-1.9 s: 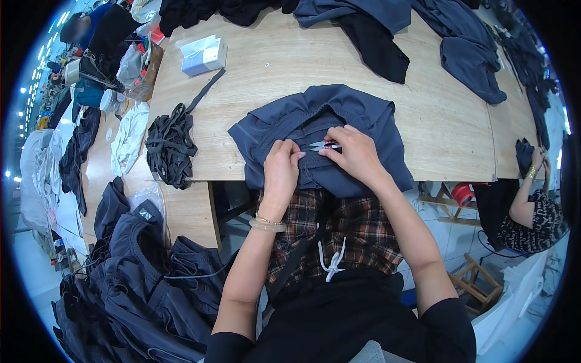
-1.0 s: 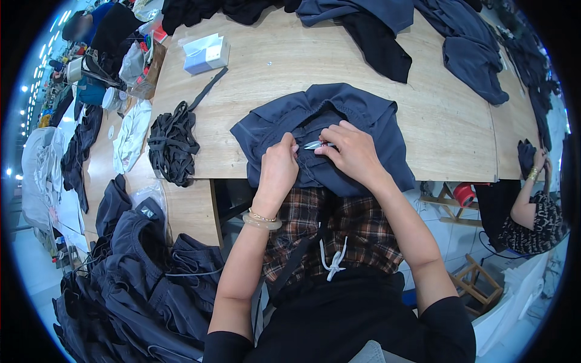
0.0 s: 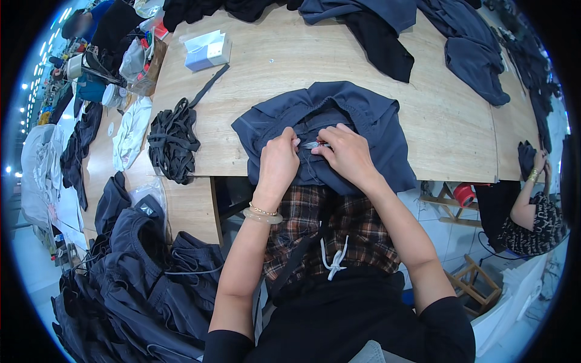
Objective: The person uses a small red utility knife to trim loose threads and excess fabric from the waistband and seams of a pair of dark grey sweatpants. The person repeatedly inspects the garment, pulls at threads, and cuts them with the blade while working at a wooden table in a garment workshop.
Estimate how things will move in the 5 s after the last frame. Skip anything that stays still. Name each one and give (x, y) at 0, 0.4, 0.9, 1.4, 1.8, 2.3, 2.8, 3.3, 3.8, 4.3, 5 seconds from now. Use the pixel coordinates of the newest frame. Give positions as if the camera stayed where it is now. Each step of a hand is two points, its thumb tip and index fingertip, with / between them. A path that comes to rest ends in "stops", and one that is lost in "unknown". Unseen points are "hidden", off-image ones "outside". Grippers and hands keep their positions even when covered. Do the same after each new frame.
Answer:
small red thread snips: (319, 144) (316, 145) (328, 133) (327, 135) (325, 146) (319, 148) (334, 140) (337, 136) (342, 136) stops
left hand: (293, 139)/(292, 142) (293, 138)/(292, 140) (315, 221)/(305, 221) (301, 157)/(296, 155) (293, 146)/(292, 149) (295, 145)/(292, 148) (314, 186)/(304, 184) (312, 154)/(303, 152) (296, 147)/(296, 149) (297, 172)/(283, 165) (312, 152)/(305, 149)
right hand: (316, 150)/(324, 143) (314, 151)/(318, 142) (323, 138)/(331, 131) (321, 141)/(328, 134) (323, 151)/(329, 142) (317, 153)/(322, 146) (329, 145)/(336, 136) (332, 143)/(340, 132) (335, 141)/(341, 133) stops

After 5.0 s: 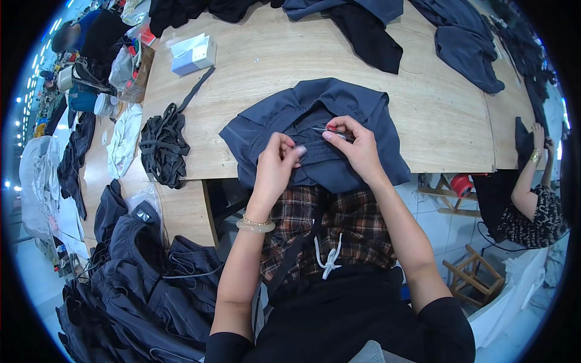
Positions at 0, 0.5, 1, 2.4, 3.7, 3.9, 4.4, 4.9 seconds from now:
small red thread snips: (331, 131) (332, 137) (325, 146) (321, 149) (332, 156) (331, 156) (330, 156) (325, 157)
right hand: (325, 134)/(330, 128) (327, 143)/(335, 133) (322, 152)/(329, 143) (318, 154)/(325, 146) (328, 162)/(334, 153) (328, 162)/(333, 152) (328, 161)/(334, 152) (322, 162)/(328, 154)

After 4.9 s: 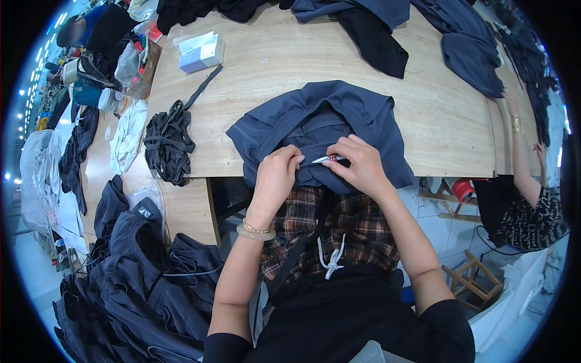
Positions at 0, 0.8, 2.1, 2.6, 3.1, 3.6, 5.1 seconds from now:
small red thread snips: (330, 158) (342, 152) (329, 150) (343, 139) (343, 138) (344, 139) (327, 159)
left hand: (299, 156)/(296, 156) (311, 159)/(308, 152) (298, 149)/(294, 145) (319, 189)/(321, 180) (304, 159)/(297, 154) (306, 161)/(302, 155) (305, 165)/(303, 159)
right hand: (328, 163)/(334, 155) (340, 156)/(346, 149) (327, 152)/(331, 145) (337, 139)/(337, 137) (337, 140)/(337, 139) (338, 141)/(337, 139) (326, 163)/(331, 155)

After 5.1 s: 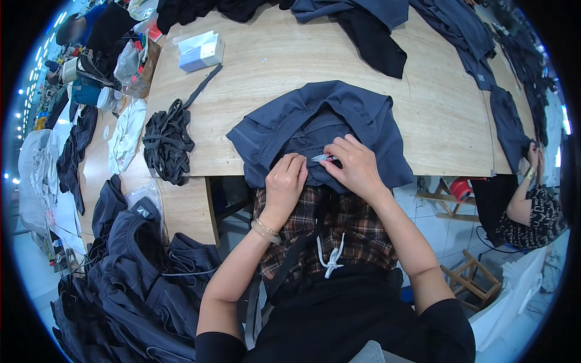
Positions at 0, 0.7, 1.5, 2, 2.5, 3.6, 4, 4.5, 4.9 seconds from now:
small red thread snips: (327, 158) (322, 158) (330, 147) (326, 156) (322, 158) (330, 135) (327, 157) (366, 129) (319, 140)
left hand: (304, 164)/(303, 158) (302, 163)/(301, 158) (305, 169)/(306, 162) (296, 156)/(296, 153) (295, 155)/(296, 153) (301, 173)/(299, 164) (300, 157)/(298, 157) (277, 174)/(288, 177) (290, 166)/(296, 169)
right hand: (325, 162)/(330, 154) (320, 163)/(324, 156) (325, 152)/(332, 143) (323, 162)/(330, 155) (319, 163)/(325, 156) (322, 145)/(332, 140) (325, 164)/(334, 154) (343, 135)/(351, 131) (322, 138)/(324, 133)

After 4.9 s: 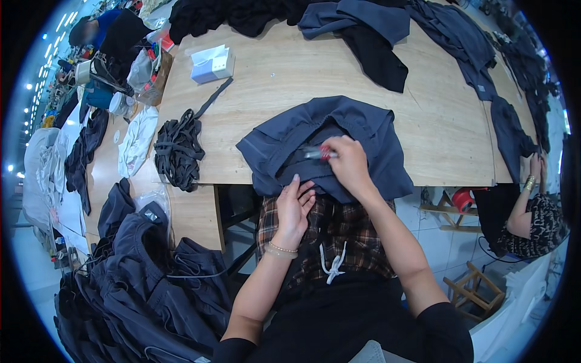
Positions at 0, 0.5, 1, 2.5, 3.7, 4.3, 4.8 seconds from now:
dark grey sweatpants: (325, 147) (324, 149) (325, 149) (329, 160) (333, 159) stops
small red thread snips: (323, 152) (379, 151) (377, 149) (389, 130) (341, 160) (334, 155) (349, 151)
left hand: (296, 177)/(301, 180) (283, 185)/(274, 194) (259, 209)/(249, 206) (297, 152)/(293, 145) (320, 159)/(316, 149) (322, 160)/(317, 157) (314, 159)/(307, 154)
right hand: (326, 151)/(328, 146) (364, 154)/(370, 155) (361, 153)/(378, 144) (377, 128)/(372, 128) (338, 156)/(345, 167) (332, 153)/(342, 163) (347, 149)/(353, 162)

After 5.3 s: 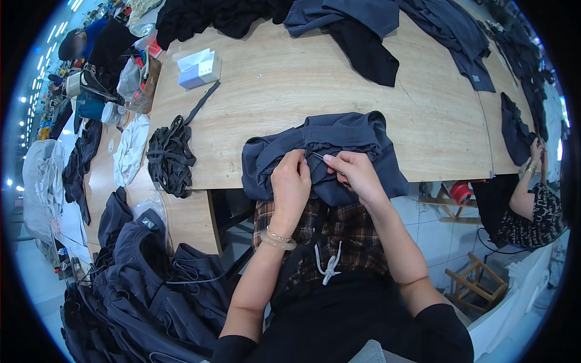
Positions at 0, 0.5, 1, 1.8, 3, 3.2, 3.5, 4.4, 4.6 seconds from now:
small red thread snips: (328, 162) (327, 156) (401, 139) (347, 149) (336, 148) (337, 149) (403, 126) (416, 116) (419, 114)
left hand: (303, 160)/(302, 157) (306, 173)/(301, 176) (328, 198)/(321, 193) (307, 132)/(303, 133) (321, 137)/(315, 139) (317, 134)/(311, 136) (370, 224)/(368, 221) (263, 177)/(256, 163) outside
right hand: (325, 156)/(332, 172) (324, 152)/(330, 165) (400, 126)/(389, 135) (341, 151)/(354, 152) (331, 148)/(344, 149) (333, 145)/(346, 146) (401, 119)/(399, 128) (339, 119)/(343, 122) (402, 104)/(395, 119)

